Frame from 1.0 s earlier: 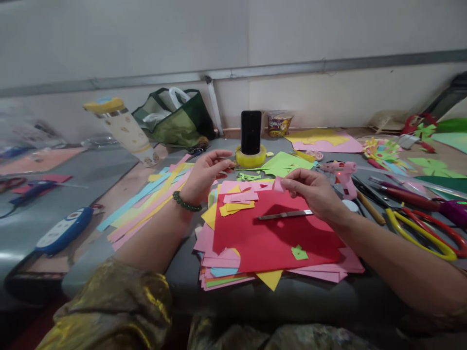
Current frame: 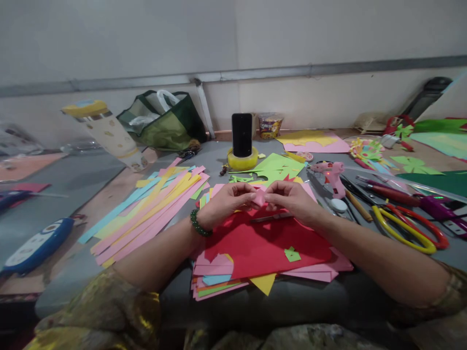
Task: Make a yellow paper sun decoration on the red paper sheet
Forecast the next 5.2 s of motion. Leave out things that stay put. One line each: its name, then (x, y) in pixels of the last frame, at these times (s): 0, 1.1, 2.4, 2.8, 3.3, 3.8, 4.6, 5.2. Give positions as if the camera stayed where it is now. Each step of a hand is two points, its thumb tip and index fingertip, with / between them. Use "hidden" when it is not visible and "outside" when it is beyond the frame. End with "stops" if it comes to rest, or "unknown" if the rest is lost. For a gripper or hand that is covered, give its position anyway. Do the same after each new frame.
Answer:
bunch of short pink paper strips: hidden hidden (239, 197) (236, 195) (241, 180) (261, 194) (229, 163) (236, 204)
left hand: (265, 197)/(257, 198) (254, 204)/(260, 186) (225, 209)/(226, 214) (230, 198)/(226, 206) (234, 188)/(240, 186) (264, 198)/(245, 207) (222, 173)/(228, 176) (233, 217)/(222, 210)
right hand: (259, 197)/(267, 199) (260, 190)/(262, 199) (263, 194)/(266, 195) (262, 196)/(265, 196) (261, 191)/(264, 191) (265, 192)/(269, 198) (269, 222)/(272, 215) (281, 212)/(285, 215)

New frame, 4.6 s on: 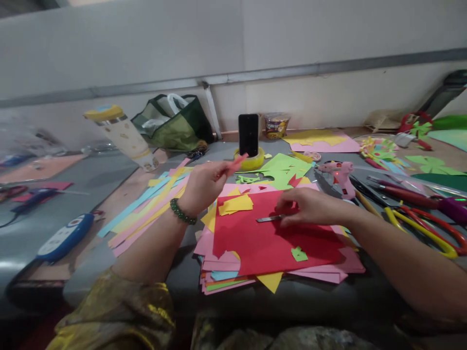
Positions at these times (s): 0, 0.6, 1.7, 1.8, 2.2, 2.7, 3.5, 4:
bunch of short pink paper strips: (236, 163) (242, 204) (236, 204) stops
slim metal craft knife: (278, 218) (284, 211) (283, 211) (284, 210) (288, 204) (302, 211) stops
left hand: (229, 173)/(235, 176) (240, 216)/(229, 209) (241, 181)/(236, 181) (232, 169)/(227, 171) (220, 162)/(217, 158) (214, 153)/(208, 148) (269, 287)/(295, 237) (265, 279)/(279, 232)
right hand: (276, 221)/(279, 214) (288, 212)/(292, 215) (285, 212)/(291, 213) (285, 213)/(291, 213) (287, 210)/(291, 210) (337, 139)/(321, 159) (250, 182)/(255, 187) (255, 190)/(266, 197)

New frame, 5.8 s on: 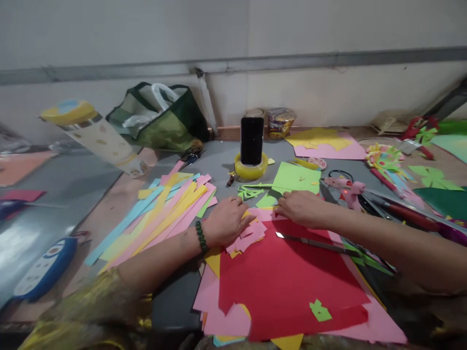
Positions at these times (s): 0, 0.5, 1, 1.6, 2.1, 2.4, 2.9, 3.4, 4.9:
stack of colored paper with red top sheet: (288, 277) (290, 285) (290, 283) (292, 286) (294, 288) (293, 287) (293, 288) (292, 289) (294, 282)
left hand: (254, 216)/(244, 217) (243, 215)/(243, 216) (245, 229)/(239, 213) (246, 232)/(243, 232) (232, 214)/(235, 209) (228, 220)/(228, 218) (234, 204)/(232, 213) (238, 228)/(236, 221) (237, 222)/(232, 218)
right hand: (277, 209)/(282, 212) (289, 215)/(289, 219) (277, 221)/(277, 215) (280, 229)/(271, 214) (287, 232)/(283, 238) (287, 230)/(280, 237) (289, 233)/(261, 222) (290, 234)/(264, 240) (290, 222)/(271, 224)

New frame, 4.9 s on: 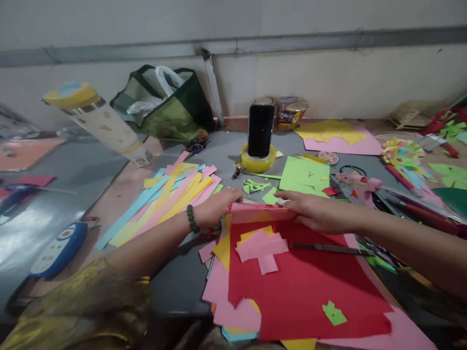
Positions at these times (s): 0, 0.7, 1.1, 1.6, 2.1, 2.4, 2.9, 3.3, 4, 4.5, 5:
stack of colored paper with red top sheet: (301, 277) (306, 279) (307, 276) (282, 267) (278, 270) (274, 266) (275, 262) (275, 258) (274, 256) (275, 258) (278, 257)
right hand: (297, 217)/(277, 218) (297, 219)/(283, 221) (277, 212)/(283, 218) (267, 207)/(272, 212) (262, 213)/(262, 216) (259, 213)/(252, 205) (262, 213)/(252, 196) (306, 250)/(299, 244) (317, 262)/(309, 245) (327, 300)/(320, 266) (331, 296)/(327, 264)

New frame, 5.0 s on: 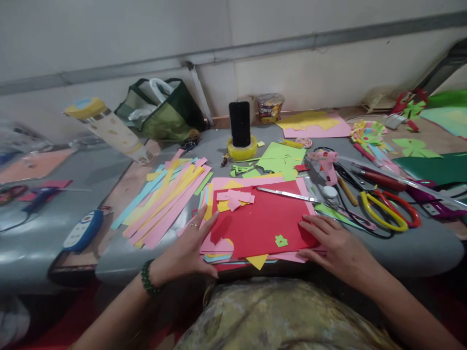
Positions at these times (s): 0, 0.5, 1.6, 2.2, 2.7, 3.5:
bunch of short pink paper strips: (236, 198) (236, 198) (241, 198) (242, 201) (247, 189) (239, 190)
left hand: (218, 275)/(219, 214) (234, 228)/(225, 205) (234, 198)/(233, 182) (239, 207)/(245, 189) (232, 196)/(235, 182) (234, 176)/(235, 171)
right hand: (298, 245)/(297, 224) (306, 243)/(301, 224) (268, 218)/(257, 205) (233, 210)/(233, 204) (254, 200)/(248, 185) (254, 196)/(252, 196)

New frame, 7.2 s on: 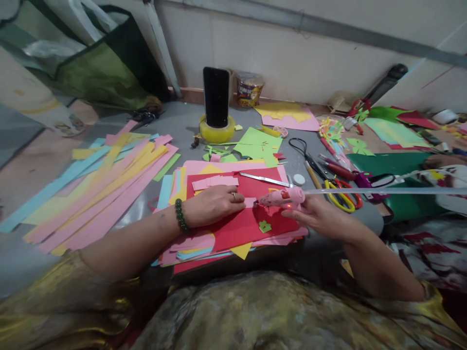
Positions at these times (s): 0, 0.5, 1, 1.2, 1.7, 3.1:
pink hot glue gun: (285, 198) (291, 195) (306, 193) (347, 153) (306, 154) (311, 154)
short pink paper strip: hidden (249, 203) (248, 202) (247, 201) (243, 190) (243, 187)
right hand: (280, 211)/(275, 216) (282, 208)/(283, 213) (294, 203)/(286, 199) (323, 161)/(317, 161) (296, 161)/(304, 171) (253, 189)/(245, 192)

